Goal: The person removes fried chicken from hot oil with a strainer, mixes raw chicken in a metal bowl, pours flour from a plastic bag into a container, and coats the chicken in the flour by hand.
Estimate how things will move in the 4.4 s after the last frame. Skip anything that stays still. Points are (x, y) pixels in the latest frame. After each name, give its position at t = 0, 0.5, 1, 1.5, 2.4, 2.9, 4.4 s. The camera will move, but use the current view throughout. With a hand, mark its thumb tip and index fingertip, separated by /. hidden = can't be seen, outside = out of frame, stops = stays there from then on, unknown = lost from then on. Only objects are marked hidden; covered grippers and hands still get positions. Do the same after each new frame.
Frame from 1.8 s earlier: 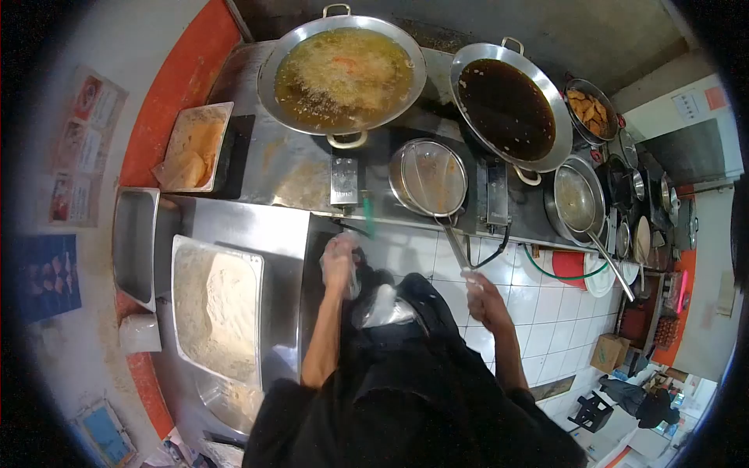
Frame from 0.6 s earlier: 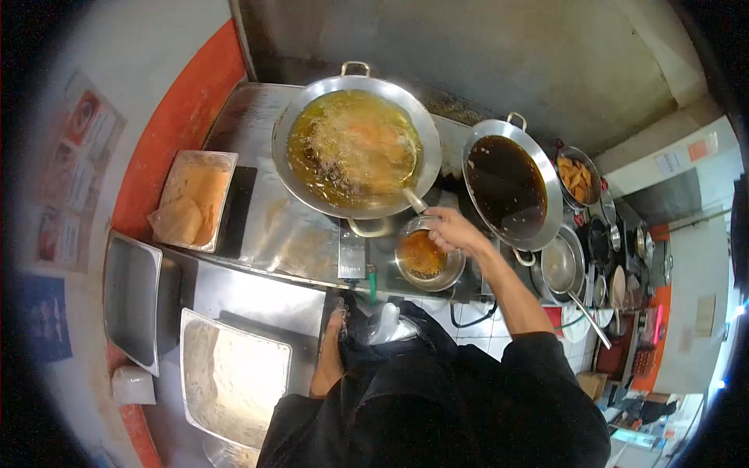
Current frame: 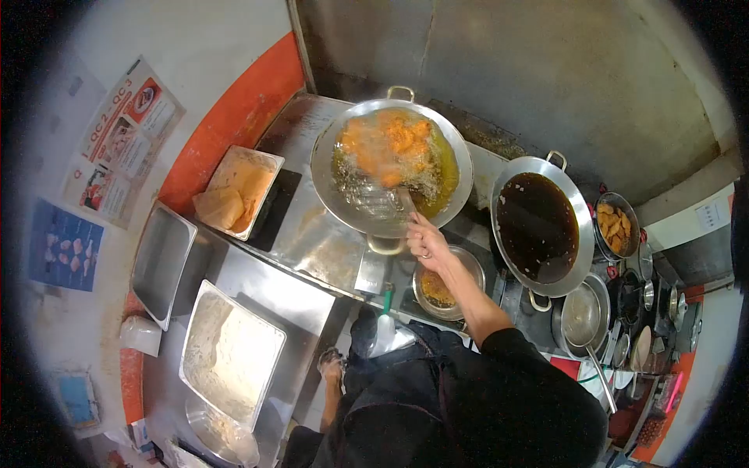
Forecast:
long-handled mesh strainer: (389, 154) (401, 166) (414, 181) (420, 162) (421, 174) (415, 172) (622, 228)
heap of fried chicken pieces: (389, 145) (400, 158) (414, 171) (417, 152) (412, 163) (404, 162) (611, 219)
left hand: (335, 351)/(340, 349) (333, 365)/(334, 368) (331, 357)/(331, 359) (331, 355)/(331, 356) (329, 347)/(328, 347) (329, 349)/(328, 348) unknown
right hand: (411, 225)/(410, 211) (430, 251)/(428, 234) (441, 278)/(441, 258) (449, 276)/(448, 254) (448, 283)/(445, 261) (446, 282)/(442, 260) (606, 296)/(607, 283)

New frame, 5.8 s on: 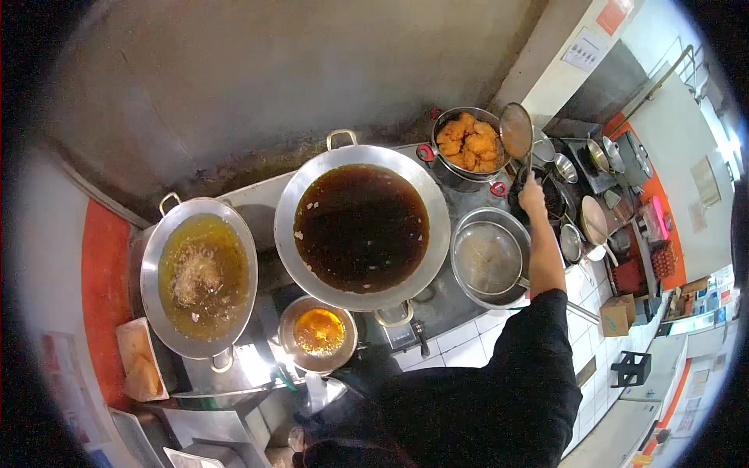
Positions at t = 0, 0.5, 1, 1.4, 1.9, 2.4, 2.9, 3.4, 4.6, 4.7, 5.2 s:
long-handled mesh strainer: (516, 131) (492, 92) (181, 229) (182, 285) (161, 321) (169, 324) (173, 308) (178, 311) (490, 134) (499, 134) (529, 145)
small clump of fried chicken: (197, 273) (197, 273) (197, 273) (197, 273) (186, 299) (192, 300) (193, 288) (193, 298) (492, 131) (492, 133) (479, 141)
right hand: (525, 187)/(533, 169) (492, 187)/(503, 165) (265, 284)/(248, 255) (241, 326)/(232, 302) (224, 366)/(220, 340) (235, 381)/(232, 354) (242, 372)/(242, 343) (246, 378)/(244, 351) (491, 177)/(489, 171) (499, 166)/(499, 168) (532, 182)/(528, 180)

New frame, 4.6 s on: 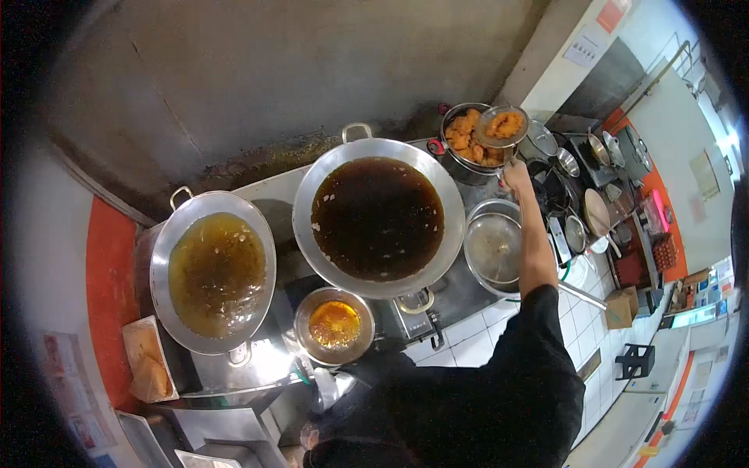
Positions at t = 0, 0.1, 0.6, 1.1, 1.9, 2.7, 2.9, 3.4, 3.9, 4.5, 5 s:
long-handled mesh strainer: (502, 128) (509, 128) (538, 139) (499, 158) (330, 359) (334, 358) (315, 360) (200, 241) (213, 285) (191, 320) (184, 339)
small clump of fried chicken: (504, 125) (503, 127) (491, 134) hidden hidden hidden hidden hidden hidden hidden hidden
left hand: (308, 404)/(307, 399) (310, 403)/(309, 398) (315, 407)/(313, 402) (314, 425)/(313, 419) outside/(333, 466) outside/(337, 467) outside/(344, 467) outside/(352, 466) outside/(365, 467) outside outside
right hand: (504, 168)/(501, 163) (509, 159)/(509, 160) (541, 173)/(537, 171) (534, 251)/(529, 237) (404, 425)/(399, 410) (387, 423)/(386, 402) (385, 428)/(379, 410) (284, 282)/(266, 254) (272, 317)/(264, 294) (241, 346)/(229, 336) (235, 367)/(229, 339)

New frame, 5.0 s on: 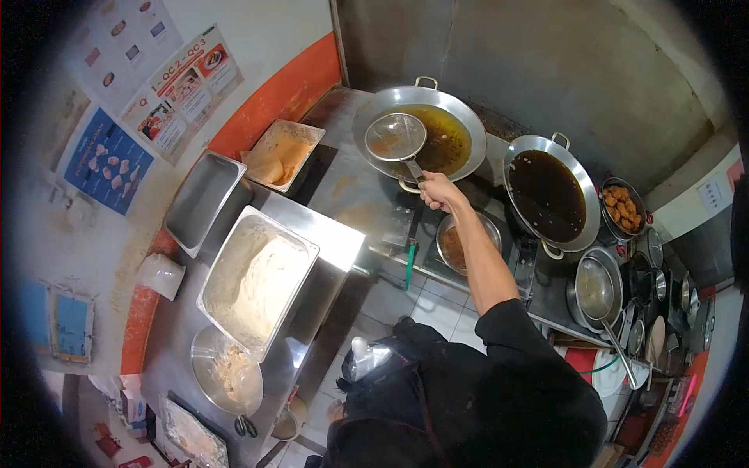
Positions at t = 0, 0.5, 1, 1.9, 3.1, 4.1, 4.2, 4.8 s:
long-handled mesh strainer: (396, 138) (402, 150) (411, 160) (475, 254) hidden hidden hidden hidden
left hand: (335, 394)/(340, 393) (330, 393)/(335, 393) (332, 390)/(334, 389) (321, 391)/(328, 391) (235, 407)/(234, 408) (185, 385)/(184, 384) (185, 384)/(184, 383) (224, 396)/(213, 391)
right hand: (420, 186)/(424, 171) (428, 203)/(427, 186) (446, 218)/(443, 204) (488, 344)/(491, 323) (279, 337)/(278, 324) (208, 379)/(202, 384) (211, 379)/(204, 384) (193, 365)/(197, 375)

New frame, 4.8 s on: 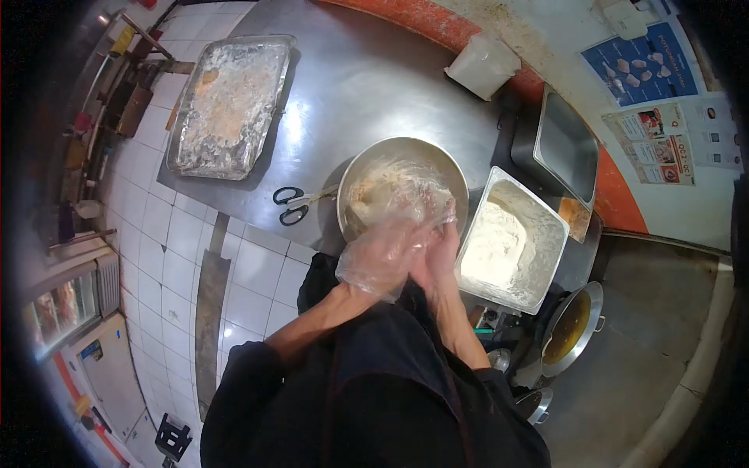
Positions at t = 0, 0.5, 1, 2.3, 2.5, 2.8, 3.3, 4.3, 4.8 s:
small black ladle: hidden hidden hidden hidden hidden hidden (502, 116) (574, 145) (450, 185)
left hand: (407, 255)/(414, 240) (420, 282)/(421, 273) (332, 214)/(323, 202) (355, 213)/(347, 197) (384, 236)/(383, 216) (417, 269)/(419, 231) (392, 249)/(395, 237) (374, 191)/(367, 178) (370, 166)/(364, 161)
right hand: (452, 206)/(417, 189) (448, 207)/(430, 190) (479, 221)/(483, 209) (394, 224)/(397, 195) (411, 270)/(398, 255) (511, 157)/(509, 151) (499, 122)/(502, 125) (577, 164)/(571, 161) (472, 216)/(464, 215)

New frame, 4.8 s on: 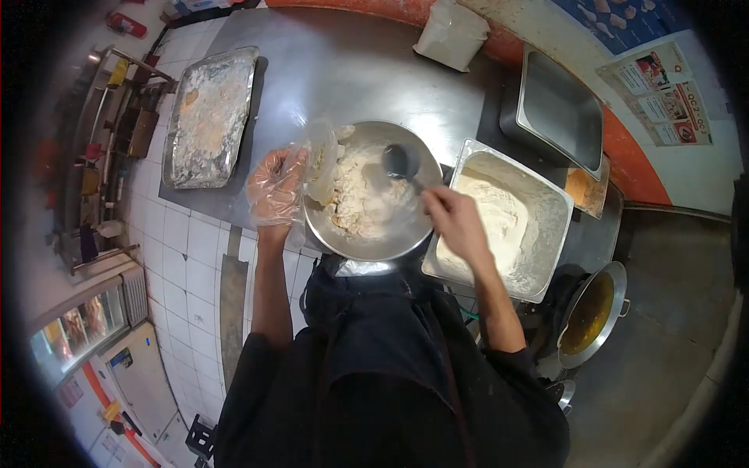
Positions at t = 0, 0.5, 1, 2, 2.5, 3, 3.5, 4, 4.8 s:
small black ladle: (400, 164) (414, 159) (550, 128) hidden hidden hidden hidden hidden hidden
left hand: (306, 158)/(302, 154) (301, 167)/(298, 165) (334, 190)/(332, 184) (369, 239)/(367, 230) (376, 258)/(372, 236) (384, 277)/(386, 256) (335, 210)/(328, 191) (359, 175)/(363, 157) (388, 273)/(393, 256)
right hand: (431, 196)/(427, 196) (445, 200)/(443, 192) (535, 161)/(531, 151) (390, 247)/(386, 238) (402, 197)/(372, 192) (398, 192)/(386, 174) (405, 181)/(386, 169) (424, 191)/(398, 186) (394, 170)/(375, 161)

